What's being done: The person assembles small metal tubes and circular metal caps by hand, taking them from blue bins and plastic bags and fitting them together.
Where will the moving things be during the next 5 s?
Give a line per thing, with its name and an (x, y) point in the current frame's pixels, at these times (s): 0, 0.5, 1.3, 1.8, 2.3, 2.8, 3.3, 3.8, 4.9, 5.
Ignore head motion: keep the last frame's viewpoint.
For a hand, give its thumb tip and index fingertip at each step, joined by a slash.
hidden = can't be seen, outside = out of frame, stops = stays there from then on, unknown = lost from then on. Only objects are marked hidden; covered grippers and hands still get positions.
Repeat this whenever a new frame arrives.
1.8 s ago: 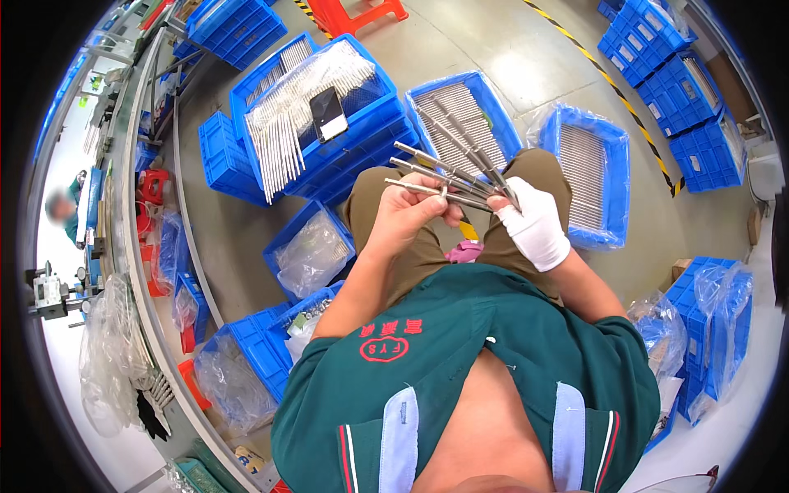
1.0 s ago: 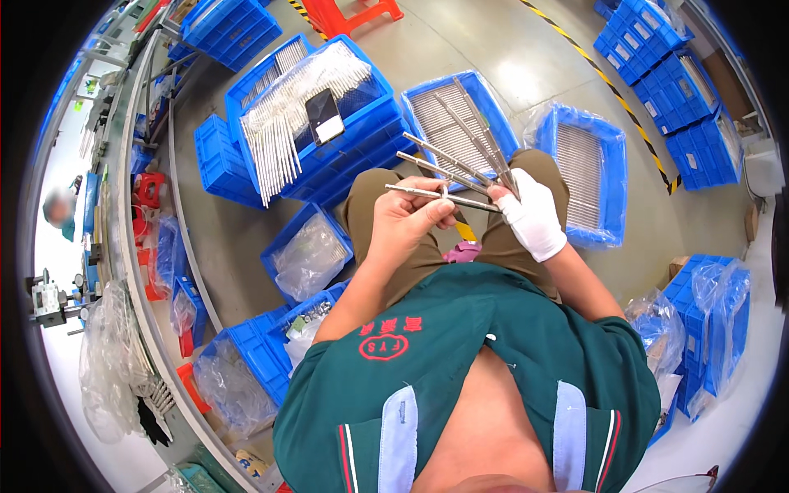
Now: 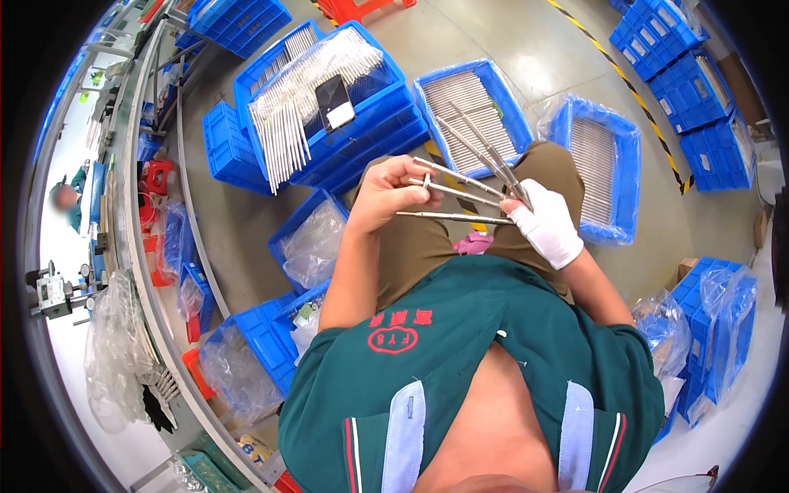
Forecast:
bunch of metal rods: (470, 186) (461, 188) (464, 202) (454, 203) (458, 219) (452, 219) (461, 223) (452, 233) (513, 149) (510, 160)
small metal ring: (427, 182) (454, 201) (413, 184) (448, 195) (398, 164) (413, 173) (385, 170) (413, 174) hidden hidden
left hand: (420, 184)/(424, 171) (454, 213)/(452, 196) (406, 191)/(415, 172) (450, 211)/(452, 184) (391, 165)/(410, 161) (412, 183)/(422, 167) (386, 175)/(395, 162) (411, 180)/(425, 165) (472, 156)/(494, 154) (469, 166)/(491, 177)
right hand: (505, 203)/(520, 205) (502, 209)/(508, 205) (504, 216)/(509, 226) (490, 217)/(496, 226) (495, 232)/(498, 240) (492, 229)/(496, 245) (495, 231)/(503, 246) (487, 246)/(496, 255) (487, 151)/(493, 135) (506, 126)/(508, 109)

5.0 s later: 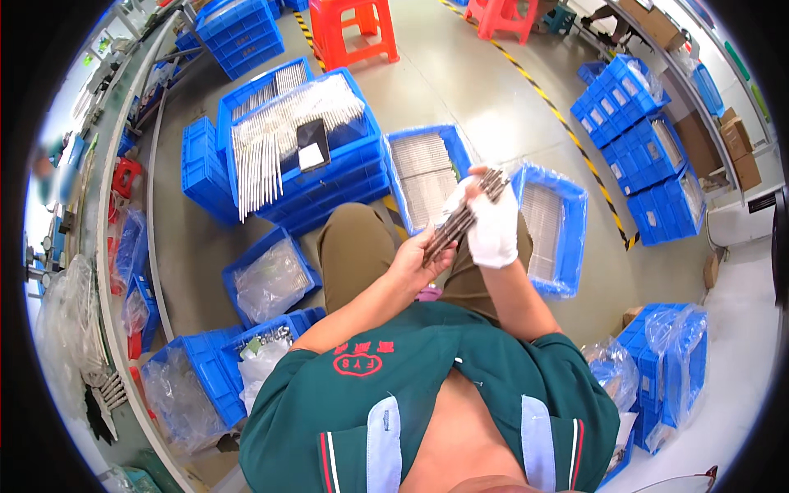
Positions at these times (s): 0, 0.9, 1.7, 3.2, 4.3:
bunch of metal rods: (466, 217) (422, 231) (448, 218) (439, 231) (435, 239)
small metal ring: hidden hidden (391, 203) (385, 208) (412, 248)
left hand: (428, 221)/(446, 232) (438, 181)/(429, 173) (380, 199)/(398, 202) (380, 206)/(391, 210) (413, 254)/(413, 242)
right hand: (468, 185)/(471, 172) (436, 267)/(429, 284) (473, 245)/(478, 247) (467, 259)/(480, 261) (459, 254)/(468, 261)

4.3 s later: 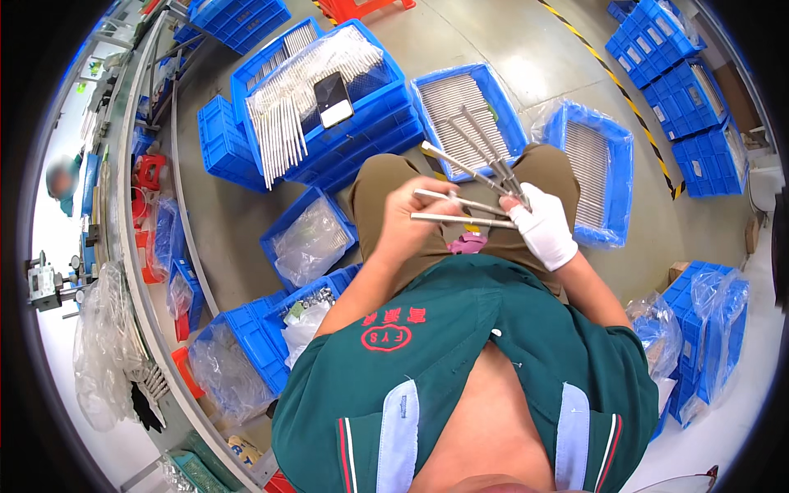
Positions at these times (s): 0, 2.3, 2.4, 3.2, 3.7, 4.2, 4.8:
bunch of metal rods: (476, 185) (461, 233) (460, 234) (462, 230) (507, 214) (593, 207) (566, 194)
small metal ring: (451, 197) (408, 165) (412, 167) (360, 122) (508, 160) (430, 124) (383, 127)
left hand: (453, 203)/(452, 190) (400, 170)/(409, 158) (404, 172)/(412, 159) (358, 128)/(385, 121) (503, 157)/(517, 158) (424, 120)/(433, 121) (379, 125)/(385, 128)
right hand: (504, 201)/(513, 208) (491, 240)/(499, 254) (490, 241)/(499, 255) (495, 241)/(493, 255) (531, 234)/(544, 229) (606, 222)/(609, 226) (574, 207)/(581, 195)

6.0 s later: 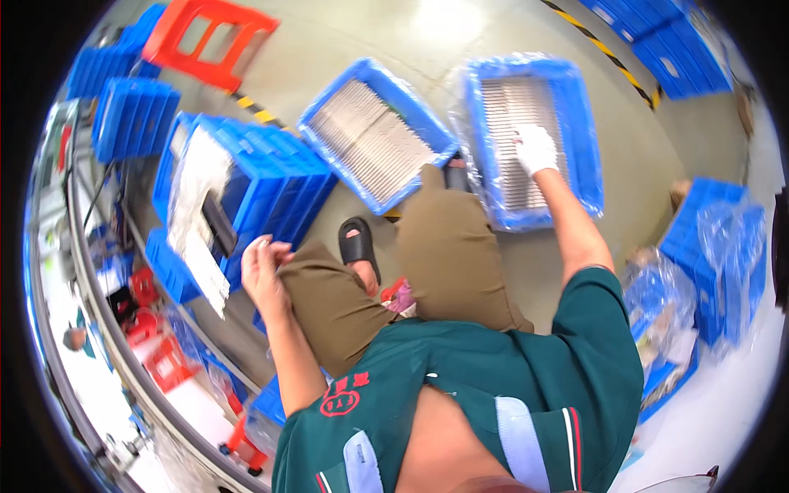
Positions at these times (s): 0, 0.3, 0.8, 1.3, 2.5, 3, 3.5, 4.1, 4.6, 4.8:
small metal ring: (268, 242) (300, 225) (315, 249) (305, 257) (293, 241) (279, 233) (274, 284) (288, 302) (298, 312) (309, 312)
bunch of metal rods: hidden hidden hidden hidden (396, 139) (334, 109) (341, 234) (333, 262) (328, 275) (314, 283)
left hand: (263, 244)/(269, 237) (301, 230)/(303, 224) (320, 254)/(316, 243) (311, 260)/(309, 248) (293, 248)/(298, 239) (271, 235)/(284, 226) (259, 289)/(281, 276) (287, 310)/(292, 289) (305, 322)/(303, 299) (312, 324)/(308, 303)
right hand: (515, 139)/(517, 130) (444, 100)/(441, 90) (381, 117)/(378, 116) (383, 121)/(383, 122) (410, 127)/(418, 121) (373, 161)/(382, 166) (392, 268)/(403, 258) (386, 293)/(396, 280) (376, 304)/(387, 293) (361, 309)/(376, 299)

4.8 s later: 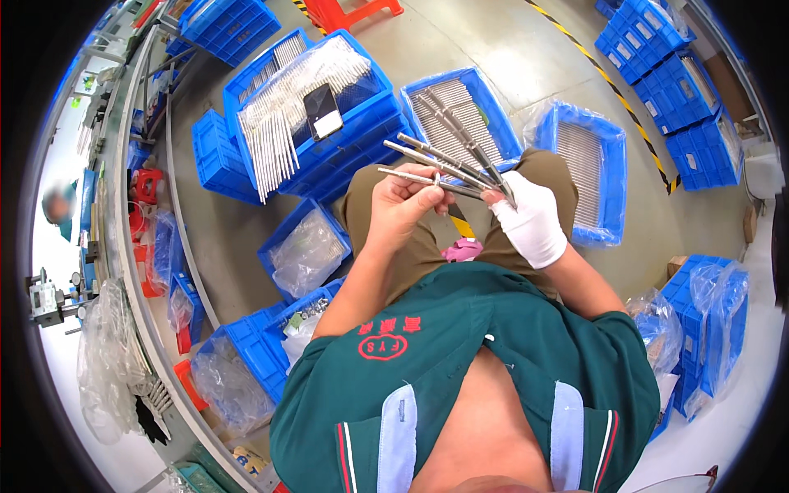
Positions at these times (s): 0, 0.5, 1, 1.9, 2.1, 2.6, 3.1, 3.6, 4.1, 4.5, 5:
small metal ring: (436, 180) (385, 165) (408, 176) (407, 191) (406, 186) (403, 172) (431, 182) (368, 161) (401, 167) (440, 191) (395, 162)
bunch of metal rods: (451, 160) (460, 172) (459, 176) (444, 187) (460, 183) (454, 184) (457, 182) (466, 192) (452, 213) (439, 214) (440, 238)
left hand: (436, 190)/(437, 174) (378, 169)/(392, 161) (407, 186)/(413, 166) (413, 199)/(417, 187) (344, 177)/(356, 170) (393, 168)/(413, 171) (426, 181)/(435, 177) (368, 162)/(383, 163) (399, 170)/(414, 167) (439, 200)/(446, 183) (388, 165)/(406, 160)
right hand: (485, 194)/(498, 192) (497, 204)/(504, 206) (492, 207)/(496, 216) (479, 212)/(482, 221) (488, 210)/(498, 214) (489, 205)/(507, 209) (490, 207)/(508, 210) (495, 209)/(510, 211) (489, 224)/(495, 239) (476, 222)/(485, 243) (476, 246)/(486, 263)

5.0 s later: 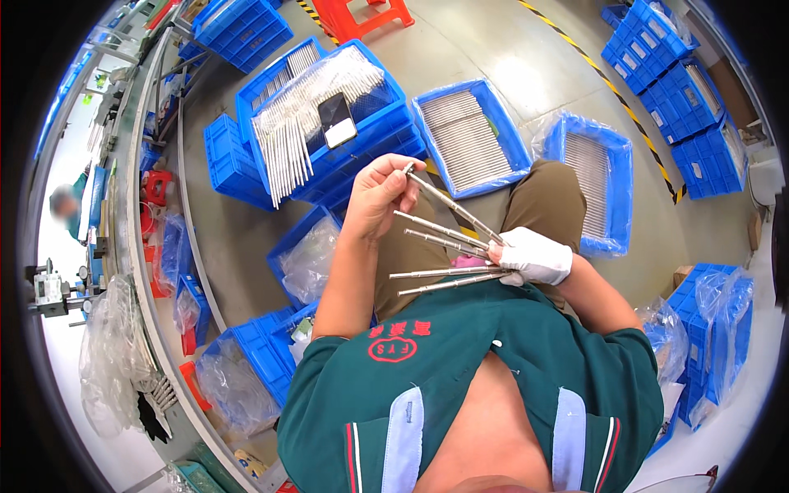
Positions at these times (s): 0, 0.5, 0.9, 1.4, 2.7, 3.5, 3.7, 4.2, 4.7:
small metal ring: (408, 169) (425, 187) (458, 199) hidden hidden (426, 169) (428, 170) (424, 179) (426, 184)
bunch of metal rods: (451, 244) (451, 248) (445, 238) (490, 147) (470, 203) (498, 170) (494, 172) (489, 178) (487, 185)
left hand: (402, 172)/(419, 167) (424, 200)/(435, 177) (451, 207)/(462, 191) (431, 170)/(453, 172) (473, 149)/(466, 149) (407, 162)/(433, 166) (415, 165)/(440, 169) (417, 183)/(431, 174) (425, 186)/(432, 183)
right hand: (487, 253)/(497, 269) (486, 257)/(494, 272) (479, 249)/(494, 263) (485, 206)/(484, 213) (487, 236)/(485, 249) (524, 198)/(530, 201) (524, 203)/(531, 204) (525, 209)/(532, 210) (519, 219)/(525, 222)

